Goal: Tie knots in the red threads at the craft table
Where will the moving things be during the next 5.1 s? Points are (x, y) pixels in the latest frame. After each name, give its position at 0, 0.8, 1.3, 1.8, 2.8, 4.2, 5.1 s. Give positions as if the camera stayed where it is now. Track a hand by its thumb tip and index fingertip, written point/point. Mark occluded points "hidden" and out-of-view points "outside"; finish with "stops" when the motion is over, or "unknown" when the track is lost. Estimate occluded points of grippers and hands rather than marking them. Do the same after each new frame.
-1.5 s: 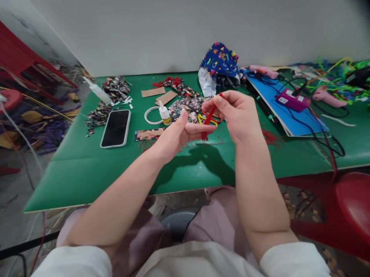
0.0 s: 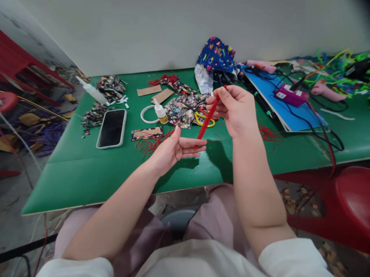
bundle of red threads: (208, 120) (206, 116) (203, 119) (206, 122) (212, 117) (214, 114) (252, 105)
left hand: (179, 124)/(206, 143) (190, 130)/(193, 121) (209, 123)/(199, 98) (202, 127)/(206, 127) (203, 149)/(205, 135) (193, 140)/(186, 119) (200, 150)/(213, 134)
right hand: (219, 86)/(216, 93) (211, 90)/(208, 99) (204, 95)/(201, 105) (212, 90)/(209, 99) (218, 88)/(213, 95) (216, 93)/(216, 100) (269, 78)/(260, 88)

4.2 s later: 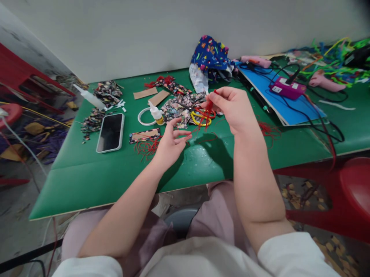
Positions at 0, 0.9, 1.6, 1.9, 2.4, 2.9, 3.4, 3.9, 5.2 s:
bundle of red threads: (207, 112) (244, 102) (250, 105) (252, 105) (221, 116) (220, 106) (217, 110) (215, 111) (184, 130)
left hand: (189, 140)/(181, 119) (197, 149)/(209, 132) (216, 137)/(217, 124) (199, 128)/(202, 118) (232, 101)/(237, 94) (191, 122)/(192, 124) (180, 129)/(185, 114) (172, 118)/(163, 139) (187, 120)/(183, 98)
right hand: (207, 92)/(208, 98) (258, 74)/(251, 84) (256, 81)/(252, 89) (259, 82)/(254, 90) (226, 94)/(224, 100) (221, 90)/(220, 94) (218, 93)/(216, 94) (216, 94)/(214, 95) (182, 112)/(181, 114)

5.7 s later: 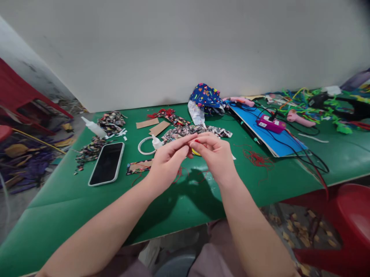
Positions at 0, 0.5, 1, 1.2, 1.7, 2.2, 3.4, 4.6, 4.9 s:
bundle of red threads: (190, 152) (161, 173) (152, 177) (154, 174) (154, 174) (156, 174) stops
left hand: (190, 147)/(197, 135) (162, 169)/(166, 169) (153, 174)/(156, 175) (155, 174)/(157, 175) (154, 176)/(158, 178) (155, 176)/(158, 177) (155, 176)/(158, 178) (156, 177)/(159, 177) (158, 179)/(161, 178)
right hand: (190, 144)/(190, 145) (161, 169)/(159, 160) (152, 176)/(154, 168) (155, 174)/(157, 170) (155, 174)/(156, 170) (156, 173)/(158, 170) (156, 173)/(158, 173) stops

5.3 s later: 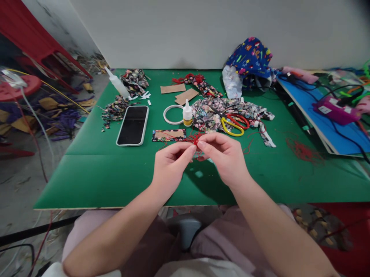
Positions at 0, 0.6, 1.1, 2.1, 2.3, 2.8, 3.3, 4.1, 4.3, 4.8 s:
bundle of red threads: (196, 145) (198, 145) (197, 145) (191, 154) (188, 158) (184, 158) (184, 157) (182, 158) (182, 158) (191, 149)
left hand: (195, 148)/(196, 149) (197, 148)/(197, 150) (197, 148)/(198, 150) (198, 148)/(197, 152) (196, 145)/(195, 149) (192, 143)/(191, 147) (190, 143)/(190, 147) (189, 143)/(190, 146) (189, 143)/(190, 147) (189, 147)/(191, 149)
right hand: (200, 143)/(198, 145) (204, 137)/(200, 140) (202, 140)/(200, 145) (282, 103)/(272, 108) (270, 107)/(263, 109) (210, 134)/(203, 126) (212, 153)/(213, 152) (217, 146)/(217, 148) (213, 151)/(214, 154) (192, 153)/(191, 146)

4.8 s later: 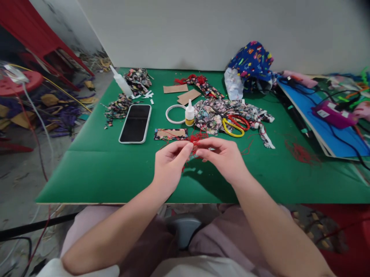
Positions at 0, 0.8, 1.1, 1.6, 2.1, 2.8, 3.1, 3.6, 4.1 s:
left hand: (191, 145)/(193, 147) (194, 148)/(196, 149) (195, 148)/(196, 150) (195, 149)/(197, 150) (195, 149)/(197, 149) (197, 151)/(199, 154) stops
right hand: (195, 151)/(194, 145) (196, 147)/(198, 144) (196, 146)/(198, 145) (197, 145)/(198, 144) (197, 145)/(198, 143) (204, 141)/(201, 141) (203, 145)/(200, 141) (202, 145)/(200, 144) (202, 144)/(202, 144)

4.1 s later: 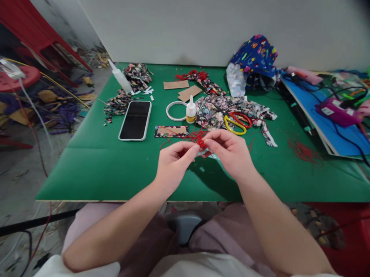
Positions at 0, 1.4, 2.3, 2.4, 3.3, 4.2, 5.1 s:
bundle of red threads: (200, 144) (198, 145) (199, 146) (200, 146) (195, 143) (201, 145) (206, 150)
left hand: (199, 147)/(201, 151) (198, 150)/(200, 153) (199, 150)/(200, 151) (199, 150)/(201, 151) (192, 147)/(195, 147) (197, 150)/(199, 152) (201, 154)/(203, 156)
right hand: (204, 141)/(204, 142) (203, 147)/(203, 145) (205, 144)/(204, 145) (205, 144)/(204, 145) (194, 149)/(193, 145) (207, 139)/(201, 140) (208, 147)/(206, 148)

